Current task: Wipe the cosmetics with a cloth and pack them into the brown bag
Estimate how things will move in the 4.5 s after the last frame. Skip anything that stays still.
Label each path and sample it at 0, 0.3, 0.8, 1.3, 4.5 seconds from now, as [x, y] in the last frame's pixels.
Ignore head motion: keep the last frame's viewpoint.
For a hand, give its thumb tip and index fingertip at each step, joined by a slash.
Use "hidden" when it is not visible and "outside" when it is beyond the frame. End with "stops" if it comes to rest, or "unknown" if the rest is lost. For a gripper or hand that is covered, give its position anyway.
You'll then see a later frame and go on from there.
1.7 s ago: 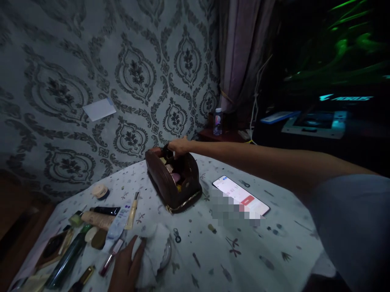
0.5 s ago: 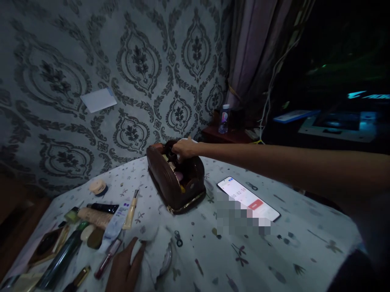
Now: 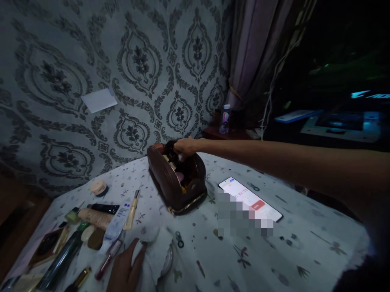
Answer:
white cloth: [155, 254] [155, 254] [155, 255] [155, 255] [153, 169]
left hand: [138, 254]/[141, 242] [141, 255]/[141, 242] [139, 252]/[141, 238] [140, 250]/[142, 238] [173, 178]/[173, 178]

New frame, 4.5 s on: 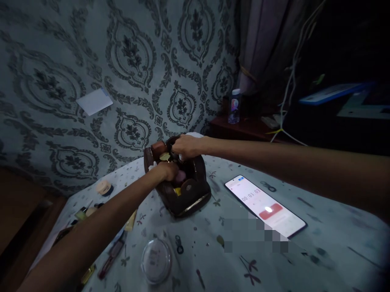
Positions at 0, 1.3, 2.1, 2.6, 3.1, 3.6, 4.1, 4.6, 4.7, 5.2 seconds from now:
white cloth: [152, 169] hidden hidden hidden [148, 164] [103, 230] [113, 254] [74, 289] outside outside
right hand: [182, 159]/[179, 155] [182, 158]/[179, 156] [182, 157]/[178, 154] [182, 158]/[178, 152] [175, 155]/[173, 154] [161, 201]/[164, 204] [163, 238]/[163, 238] [140, 283]/[139, 283] outside outside

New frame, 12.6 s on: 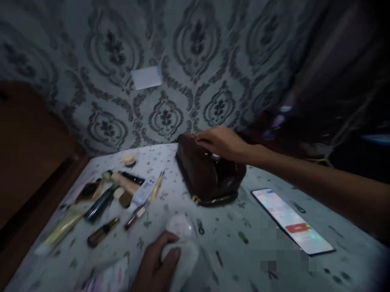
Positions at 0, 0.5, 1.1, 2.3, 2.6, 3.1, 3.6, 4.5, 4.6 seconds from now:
white cloth: [184, 260] [112, 256] [100, 235] [168, 247] [168, 249] [158, 256] [157, 256] [155, 256] [154, 257]
slim amber bottle with black and gold cap: [102, 232] [102, 232] hidden [161, 213] [156, 219] [159, 220] [168, 231] [174, 215] [174, 218]
left hand: [176, 248]/[175, 241] [104, 248]/[110, 236] [100, 237]/[98, 233] [165, 226]/[163, 217] [162, 227]/[158, 222] [153, 221]/[153, 235] [152, 224]/[159, 224] [160, 219]/[165, 224] [157, 221]/[162, 220]
right hand: [199, 143]/[198, 145] [170, 250]/[166, 251] [165, 245]/[165, 213] [178, 249]/[159, 218] [179, 246]/[158, 220] [171, 238]/[154, 226] [170, 256]/[155, 243] [163, 245]/[165, 228] [168, 235]/[168, 220]

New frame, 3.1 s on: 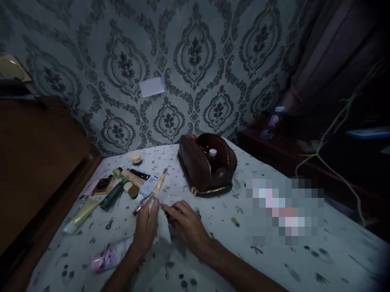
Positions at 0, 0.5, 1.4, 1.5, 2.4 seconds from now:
slim amber bottle with black and gold cap: [163, 208] [171, 217] [176, 204] [177, 206] [174, 205]
left hand: [158, 199]/[158, 212] [157, 201]/[163, 204] [163, 199]/[168, 205] [161, 199]/[165, 202] [155, 198]/[159, 197]
right hand: [173, 216]/[159, 205] [172, 228]/[160, 218] [165, 217]/[167, 206] [170, 210]/[170, 200] [170, 209]/[172, 205]

